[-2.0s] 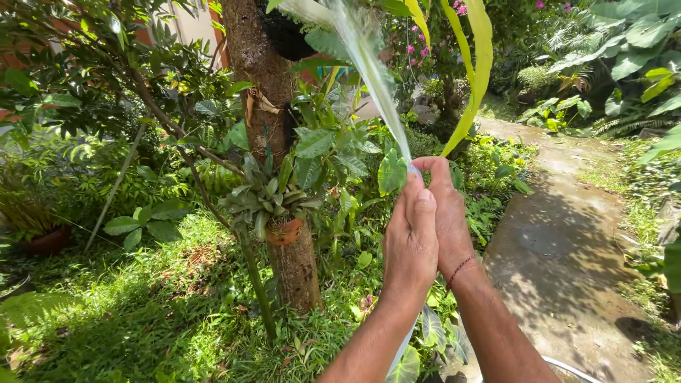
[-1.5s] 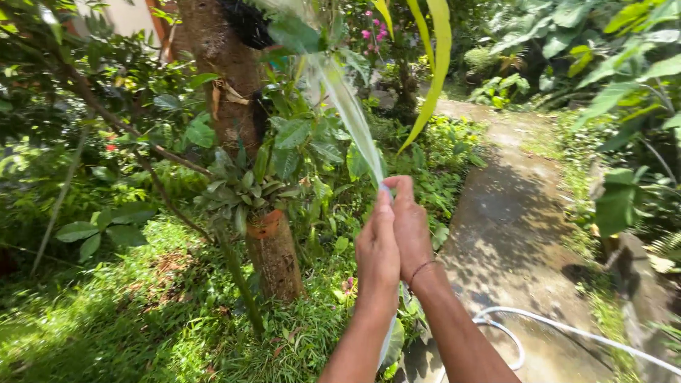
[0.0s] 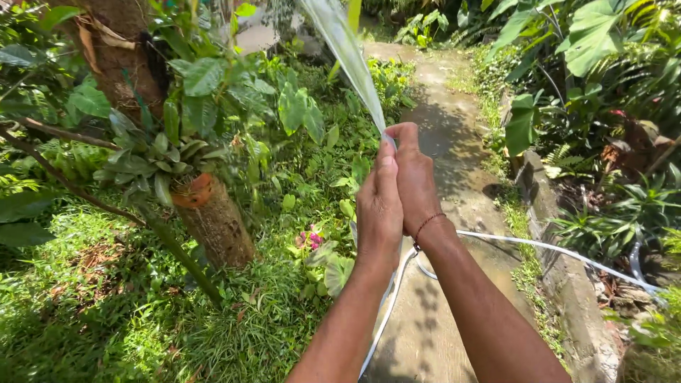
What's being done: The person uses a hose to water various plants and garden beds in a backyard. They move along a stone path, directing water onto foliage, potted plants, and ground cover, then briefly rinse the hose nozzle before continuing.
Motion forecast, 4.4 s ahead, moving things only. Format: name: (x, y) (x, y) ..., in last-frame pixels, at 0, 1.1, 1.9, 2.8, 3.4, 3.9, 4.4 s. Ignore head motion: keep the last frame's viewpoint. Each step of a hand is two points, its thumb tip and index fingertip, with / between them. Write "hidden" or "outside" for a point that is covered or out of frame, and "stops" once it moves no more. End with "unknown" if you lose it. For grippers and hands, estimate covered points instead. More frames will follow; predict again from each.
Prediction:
pale blue garden hose: (387, 140) (496, 112) (507, 88) (469, 50) (467, 33) (474, 31) (464, 27)
left hand: (391, 153)/(403, 165) (510, 117)/(505, 129) (510, 84)/(509, 96) (474, 38)/(480, 49) (474, 26)/(479, 33) (478, 28)/(482, 33) (467, 24)/(471, 29)
right hand: (387, 155)/(388, 138) (488, 122)/(484, 111) (502, 97)/(500, 90) (465, 59)/(464, 56) (463, 39)/(464, 42) (471, 36)/(472, 37) (462, 31)/(462, 32)

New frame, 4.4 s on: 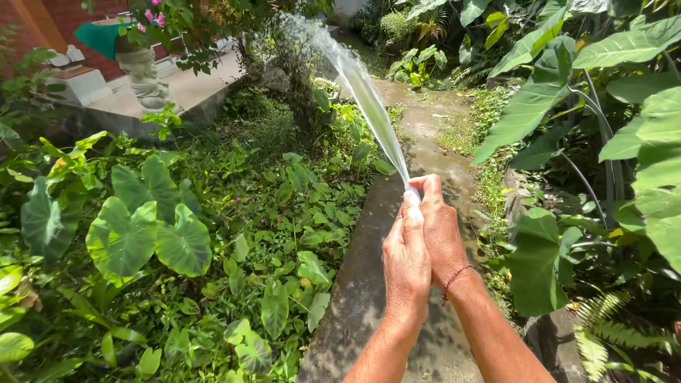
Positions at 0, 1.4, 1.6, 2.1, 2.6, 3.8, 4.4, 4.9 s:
pale blue garden hose: (412, 191) (434, 69) (439, 68) (435, 58) (450, 35) (474, 4) (482, 3) (474, 10)
left hand: (409, 205)/(430, 204) (434, 62)/(439, 67) (440, 61)/(444, 68) (441, 49)/(444, 55) (452, 29)/(452, 35) outside/(475, 7) outside/(482, 4) (471, 4)/(473, 10)
right hand: (407, 195)/(410, 193) (432, 77)/(432, 78) (437, 75)/(438, 76) (438, 56)/(432, 64) (449, 41)/(450, 42) (474, 7)/(476, 6) (482, 6)/(483, 6) (474, 14)/(476, 14)

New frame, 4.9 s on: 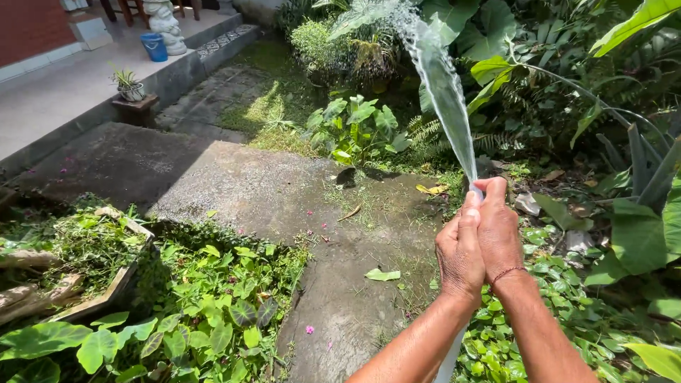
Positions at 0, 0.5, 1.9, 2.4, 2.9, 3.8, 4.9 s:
pale blue garden hose: (476, 193) (390, 145) (370, 60) (333, 42) (328, 20) (400, 55) (556, 118)
left hand: (461, 193)/(471, 200) (371, 126)/(388, 138) (353, 58)/(362, 66) (321, 37)/(329, 43) (323, 20)/(331, 24) (392, 48)/(404, 56) (537, 118)/(556, 133)
right hand: (473, 197)/(478, 189) (394, 158)/(401, 156) (372, 66)/(377, 64) (335, 49)/(338, 46) (326, 22)/(330, 24) (395, 64)/(405, 60) (545, 116)/(557, 119)

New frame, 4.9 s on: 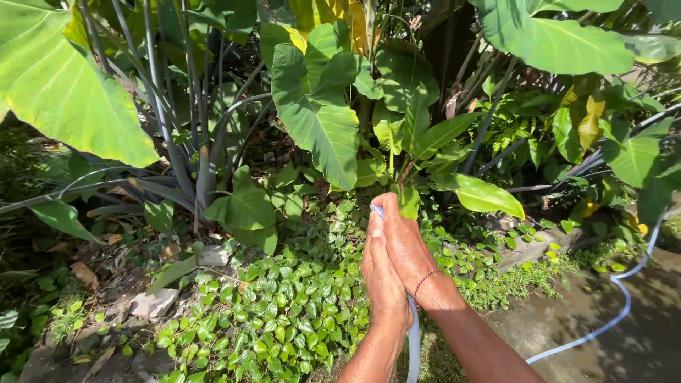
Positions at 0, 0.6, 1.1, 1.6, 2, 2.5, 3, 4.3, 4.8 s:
pale blue garden hose: (377, 211) (532, 186) (614, 169) (657, 156) outside outside outside outside outside
left hand: (382, 230)/(384, 216) (528, 200)/(520, 189) (606, 181)/(593, 173) (654, 162)/(642, 156) outside outside outside outside outside
right hand: (375, 221)/(377, 211) (532, 195)/(526, 186) (620, 176)/(613, 169) (665, 158)/(660, 154) outside outside outside outside outside

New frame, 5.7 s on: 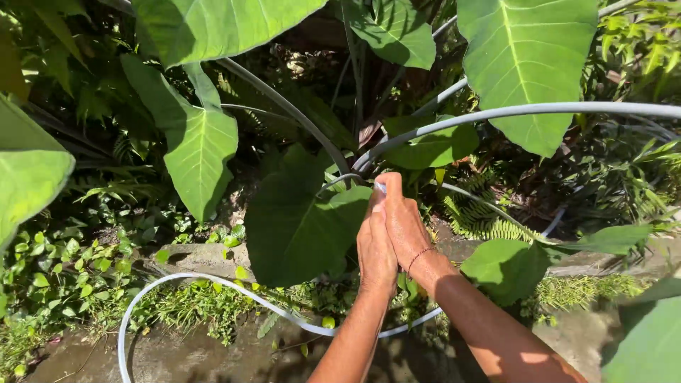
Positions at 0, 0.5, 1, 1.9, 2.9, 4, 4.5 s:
pale blue garden hose: (380, 188) (364, 256) (362, 295) (360, 325) (364, 349) (344, 350) (347, 350)
left hand: (373, 209)/(367, 196) (361, 277)/(358, 263) (361, 314)/(359, 300) (360, 337)/(361, 324) (365, 358)/(368, 352) (339, 348)/(345, 344) (342, 348)/(332, 335)
right hand: (382, 196)/(378, 188) (367, 260)/(362, 255) (364, 302)/(363, 294) (369, 317)/(362, 320) (366, 350)/(366, 347) (340, 349)/(342, 346) (341, 351)/(343, 348)

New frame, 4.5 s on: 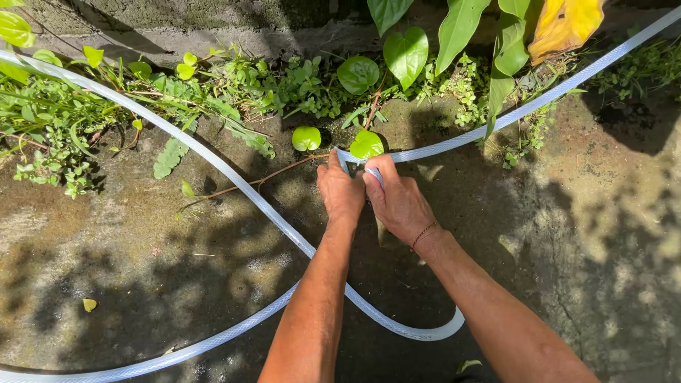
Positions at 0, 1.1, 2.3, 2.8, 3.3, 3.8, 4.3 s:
pale blue garden hose: (373, 174) (364, 175) (380, 174) (375, 168) (382, 166) stops
left hand: (359, 174)/(335, 153) (343, 159)/(367, 159) (356, 177)/(350, 167) (357, 167)/(353, 160) (362, 166)/(345, 171) (356, 166)/(352, 169) (364, 167)/(355, 159)
right hand: (369, 174)/(370, 168) (367, 177)/(366, 176) (384, 181)/(388, 172) (383, 183)/(388, 178) (393, 182)/(392, 180) (389, 186)/(390, 182) (398, 177)/(402, 173)

